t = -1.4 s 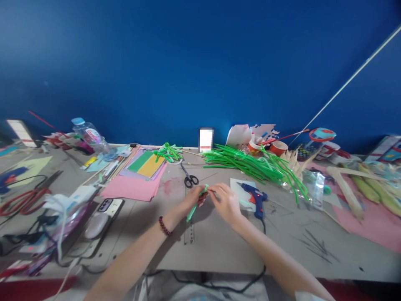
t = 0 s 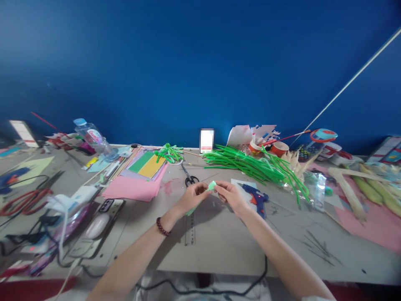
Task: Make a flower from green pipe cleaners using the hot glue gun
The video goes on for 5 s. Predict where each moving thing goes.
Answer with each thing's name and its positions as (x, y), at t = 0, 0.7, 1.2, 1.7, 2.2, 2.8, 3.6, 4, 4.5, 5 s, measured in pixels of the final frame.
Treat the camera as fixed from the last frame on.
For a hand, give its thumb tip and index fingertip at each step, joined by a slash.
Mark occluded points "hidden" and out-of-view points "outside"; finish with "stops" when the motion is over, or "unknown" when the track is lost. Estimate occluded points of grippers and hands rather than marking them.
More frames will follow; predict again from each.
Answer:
left hand: (211, 189)/(210, 194) (212, 190)/(212, 199) (212, 190)/(212, 198) (211, 189)/(210, 198) (207, 187)/(205, 198) (210, 189)/(203, 201) (210, 189)/(208, 200) (211, 189)/(209, 188) stops
right hand: (214, 187)/(210, 186) (216, 189)/(210, 181) (215, 191)/(210, 186) (212, 192)/(209, 188) (210, 193)/(204, 187) (210, 196)/(204, 190) (213, 190)/(206, 188) stops

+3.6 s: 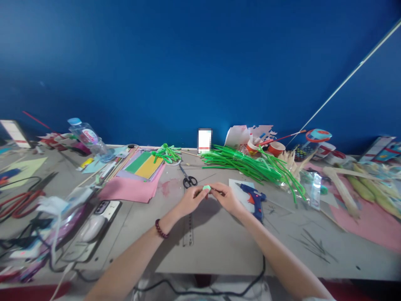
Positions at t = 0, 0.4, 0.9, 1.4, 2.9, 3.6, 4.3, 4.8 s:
left hand: (208, 189)/(206, 200) (209, 189)/(207, 188) (208, 189)/(208, 187) (208, 189)/(208, 188) (208, 188)/(209, 196) (208, 194)/(210, 190) (206, 188)/(205, 189) (208, 189)/(207, 187)

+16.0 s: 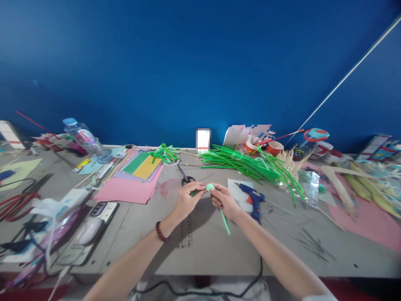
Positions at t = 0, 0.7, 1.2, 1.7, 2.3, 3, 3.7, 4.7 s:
light green pipe cleaner flower bundle: (209, 188) (207, 189) (208, 189) (206, 189) (204, 191) (204, 189) (199, 195) (201, 195)

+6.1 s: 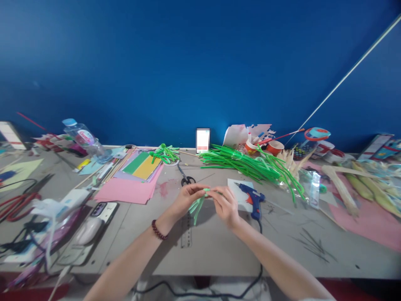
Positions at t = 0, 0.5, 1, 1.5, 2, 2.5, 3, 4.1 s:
light green pipe cleaner flower bundle: (201, 199) (202, 199) (203, 201) (200, 189) (187, 181) (178, 175) (179, 174) (188, 179)
black-handled scissors: (185, 177) (185, 177) (185, 177) (185, 177) (185, 177) (186, 179) (197, 175) (208, 191)
left hand: (206, 192)/(209, 189) (208, 194)/(208, 191) (207, 192)/(209, 191) (199, 183)/(201, 183) unknown
right hand: (215, 197)/(205, 194) (215, 195)/(207, 193) (216, 193)/(209, 194) (217, 196)/(216, 195) (200, 190)/(195, 190) (184, 184)/(190, 181) (193, 173)/(198, 181) (206, 201)/(212, 198)

